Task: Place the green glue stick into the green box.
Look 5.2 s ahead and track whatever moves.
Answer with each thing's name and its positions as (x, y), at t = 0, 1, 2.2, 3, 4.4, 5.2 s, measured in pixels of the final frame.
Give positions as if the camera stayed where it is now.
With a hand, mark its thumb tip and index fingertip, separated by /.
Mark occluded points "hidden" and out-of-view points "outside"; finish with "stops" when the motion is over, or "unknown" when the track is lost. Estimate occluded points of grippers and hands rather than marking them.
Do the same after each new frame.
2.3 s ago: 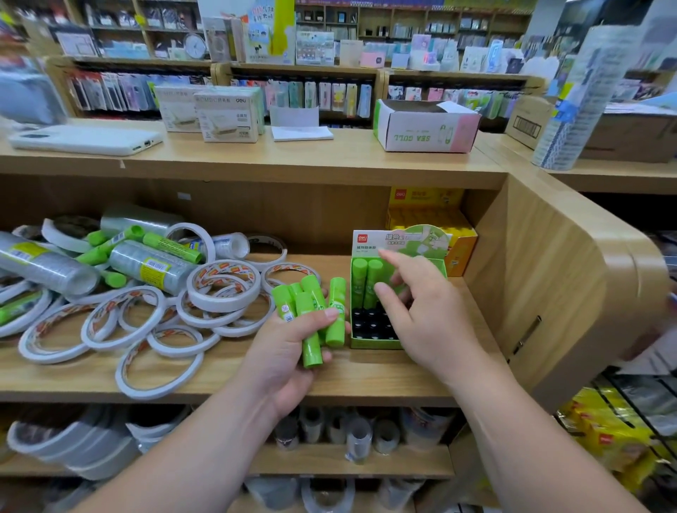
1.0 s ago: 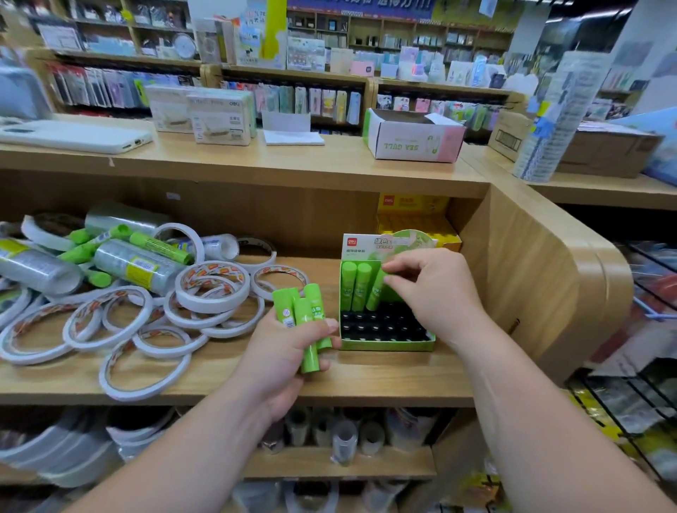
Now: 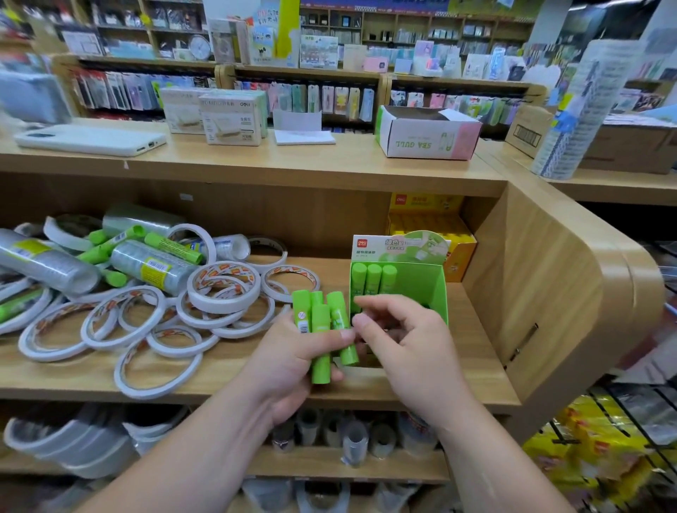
green glue stick: (342, 328) (400, 290) stops
green glue stick: (320, 344) (331, 340) (404, 321) (414, 293) stops
green glue stick: (316, 301) (315, 306) (345, 323) (329, 294) (389, 360) (433, 279)
green glue stick: (303, 314) (299, 312) (325, 318) (316, 295) (340, 310) (330, 317)
left hand: (361, 341)/(357, 316) (344, 312)/(337, 299) (366, 322)/(360, 327) (349, 310)/(341, 302) (395, 330)/(369, 344) (348, 322)/(352, 322)
right hand: (358, 319)/(354, 303) (405, 274)/(405, 272) (436, 312)/(441, 297) (419, 278)/(420, 272) (372, 357)/(369, 313) (434, 279)/(434, 261)

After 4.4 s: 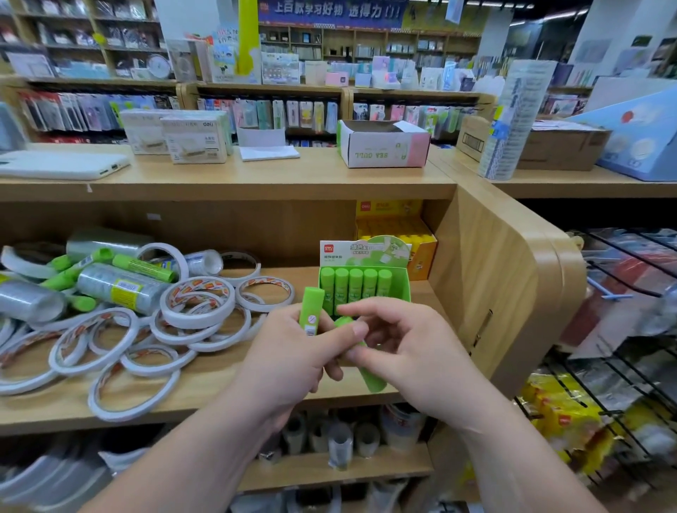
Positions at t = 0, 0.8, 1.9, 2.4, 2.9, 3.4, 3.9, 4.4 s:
green glue stick: (360, 354) (398, 277) (395, 290) hidden hidden hidden hidden hidden
green glue stick: (311, 312) (305, 321) (305, 317) (312, 329) (338, 302) (326, 293) stops
left hand: (363, 326)/(340, 341) (322, 325)/(326, 325) (325, 318)/(324, 329) (304, 310)/(325, 313) (318, 312)/(317, 300) (318, 320)/(321, 308) (319, 320)/(322, 309) (321, 311)/(322, 300)
right hand: (344, 353)/(338, 312) (399, 277)/(397, 261) (401, 278)/(397, 271) (335, 300)/(335, 289) (351, 285)/(355, 276) (333, 285)/(334, 278) (323, 290)/(328, 288) (327, 295)/(330, 289)

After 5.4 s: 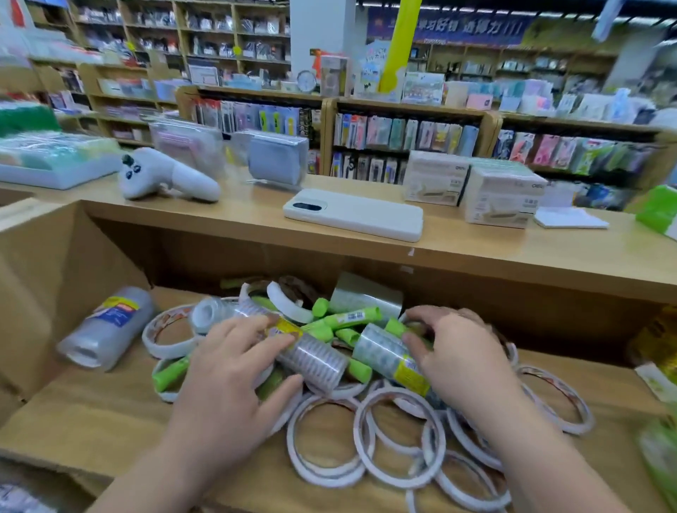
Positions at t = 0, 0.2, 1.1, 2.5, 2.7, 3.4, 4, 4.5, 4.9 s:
green glue stick: (400, 330) (404, 331) (209, 404) (36, 482) (16, 491) (149, 411) (197, 408) (250, 442) (252, 433)
green glue stick: (271, 383) (271, 383) (271, 383) (117, 438) (100, 446) (206, 381) (233, 380) (287, 427) (285, 414)
green glue stick: (172, 373) (172, 373) (172, 373) (217, 364) (214, 364) (240, 404) (260, 400) (314, 432) (311, 417)
green glue stick: (348, 318) (348, 318) (348, 318) (348, 318) (348, 318) (348, 318) (357, 305) (294, 434) (300, 418)
left hand: (294, 378)/(285, 343) (290, 386)/(287, 341) (216, 426)/(199, 405) (53, 435)/(99, 412) (44, 446)/(79, 415) (139, 444)/(223, 369) (237, 395)/(256, 369) outside/(332, 435) unknown
right hand: (402, 327)/(404, 304) (404, 327)/(401, 315) (258, 389)/(246, 388) (171, 364)/(142, 356) (167, 368)/(149, 366) (294, 322)/(288, 315) (374, 294)/(368, 288) (323, 366)/(323, 353) (344, 365)/(352, 354)

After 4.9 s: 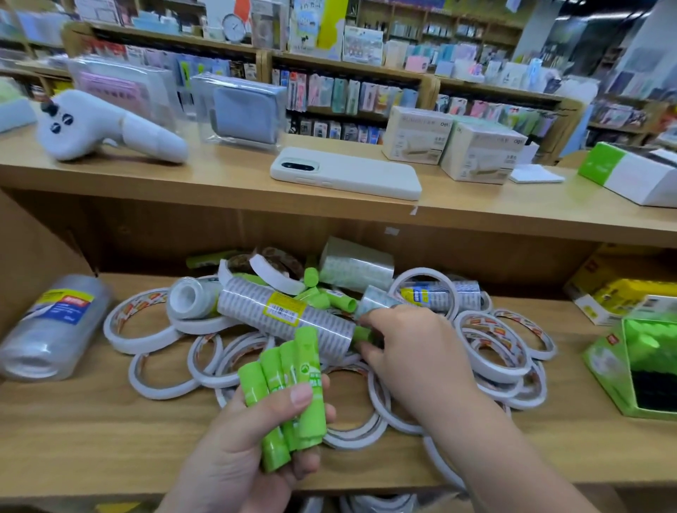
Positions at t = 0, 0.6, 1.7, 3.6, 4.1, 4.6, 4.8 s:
green glue stick: (289, 416) (291, 402) (259, 431) hidden (219, 378) (408, 387) (556, 412)
green glue stick: (305, 391) (304, 374) (287, 379) hidden (232, 357) (423, 376) (567, 403)
green glue stick: (324, 390) (325, 373) hidden hidden (261, 378) (465, 407) (626, 436)
green glue stick: (338, 391) (339, 369) (309, 388) hidden hidden hidden hidden
green glue stick: (364, 334) (452, 342) (273, 403) hidden (259, 476) (452, 488) outside
green glue stick: (314, 298) (314, 298) (314, 299) hidden (287, 366) (478, 400) (623, 429)
green glue stick: (341, 301) (341, 301) hidden (336, 298) (353, 287) (505, 383) (626, 405)
right hand: (354, 332)/(358, 320) (484, 310)/(476, 306) (321, 298)/(303, 287) (333, 303)/(344, 285) (363, 292)/(368, 284) (542, 440)/(518, 341) (645, 446)/(627, 365)

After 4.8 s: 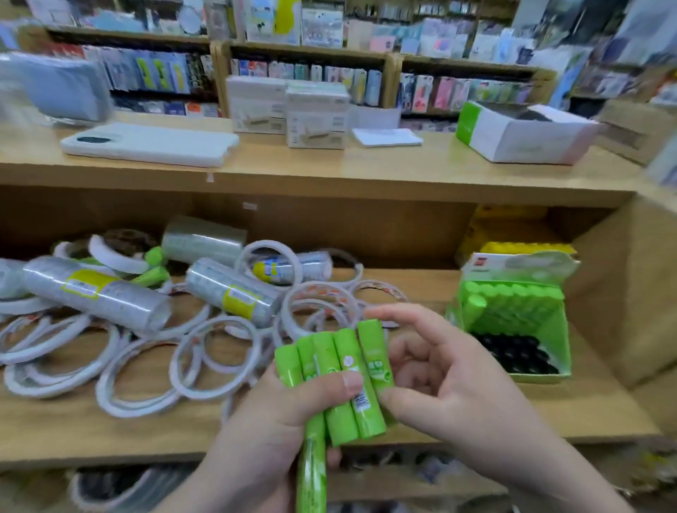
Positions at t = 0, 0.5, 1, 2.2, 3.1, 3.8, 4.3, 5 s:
green glue stick: (290, 368) (428, 358) (410, 348) (481, 370) (440, 361) (441, 362) (430, 322) (482, 355)
green glue stick: (308, 360) (439, 346) hidden (497, 366) (452, 353) (453, 355) (470, 353) (494, 350)
green glue stick: (334, 387) (463, 365) (428, 337) (522, 396) hidden hidden hidden hidden
green glue stick: hidden hidden (442, 349) hidden (474, 372) (477, 375) (471, 313) (516, 373)
green glue stick: (313, 465) (497, 443) (471, 415) (545, 479) (494, 452) (495, 456) (544, 395) (577, 386)
green glue stick: (360, 383) (483, 359) (459, 337) (545, 397) (539, 317) (510, 322) (554, 328) (554, 328)
green glue stick: (377, 360) (565, 337) (519, 321) (558, 333) stops
left hand: (371, 406)/(370, 371) (509, 368)/(456, 336) (475, 339)/(430, 322) (564, 407)/(510, 345) (529, 375)/(459, 335) (516, 370)/(461, 338) (504, 298)/(451, 290) (557, 370)/(504, 331)
right hand: (376, 399)/(358, 317) (543, 334)/(562, 301) (505, 317)/(511, 294) (523, 370)/(532, 353) (538, 309)/(546, 287) (513, 316)/(508, 298) (534, 427)/(551, 391) (560, 393)/(537, 343)

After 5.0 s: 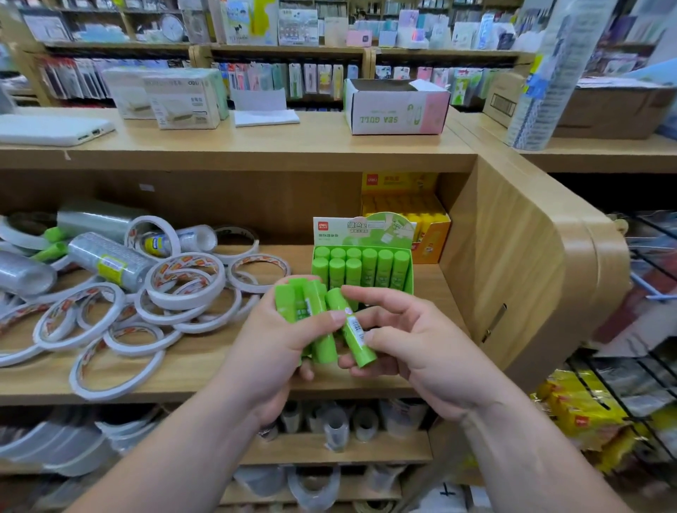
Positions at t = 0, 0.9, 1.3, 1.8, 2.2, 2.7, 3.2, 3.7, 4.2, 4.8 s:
green glue stick: (286, 305) (266, 308) (267, 309) (267, 309) (272, 312) (313, 309) (298, 308) (298, 283) (293, 304) (280, 314)
green glue stick: (299, 300) (280, 302) (280, 302) (280, 304) (287, 307) (330, 307) (314, 303) (317, 277) (306, 298) (295, 306)
green glue stick: hidden hidden hidden hidden hidden (345, 326) (334, 319) (334, 302) (315, 311) (302, 318)
green glue stick: (319, 322) (299, 322) (299, 322) (299, 322) (307, 328) (372, 313) (377, 294) (378, 323) (397, 284) (381, 289)
green glue stick: (351, 327) (378, 279) (369, 281) (365, 284) (364, 285) (368, 278) stops
left hand: (345, 315)/(325, 287) (321, 315)/(300, 289) (322, 318)/(301, 288) (322, 318)/(302, 291) (339, 330)/(311, 288) (382, 340)/(356, 291) (363, 323)/(341, 280) (358, 300)/(339, 259) (326, 324)/(325, 289) (316, 331)/(312, 295)
right hand: (361, 340)/(342, 294) (383, 273)/(388, 246) (375, 282)/(371, 261) (374, 271)/(374, 260) (376, 273)/(374, 252) (380, 293)/(385, 281) (402, 280)/(407, 257) (362, 313)/(359, 278) (398, 269)/(416, 262) (380, 275)/(389, 273)

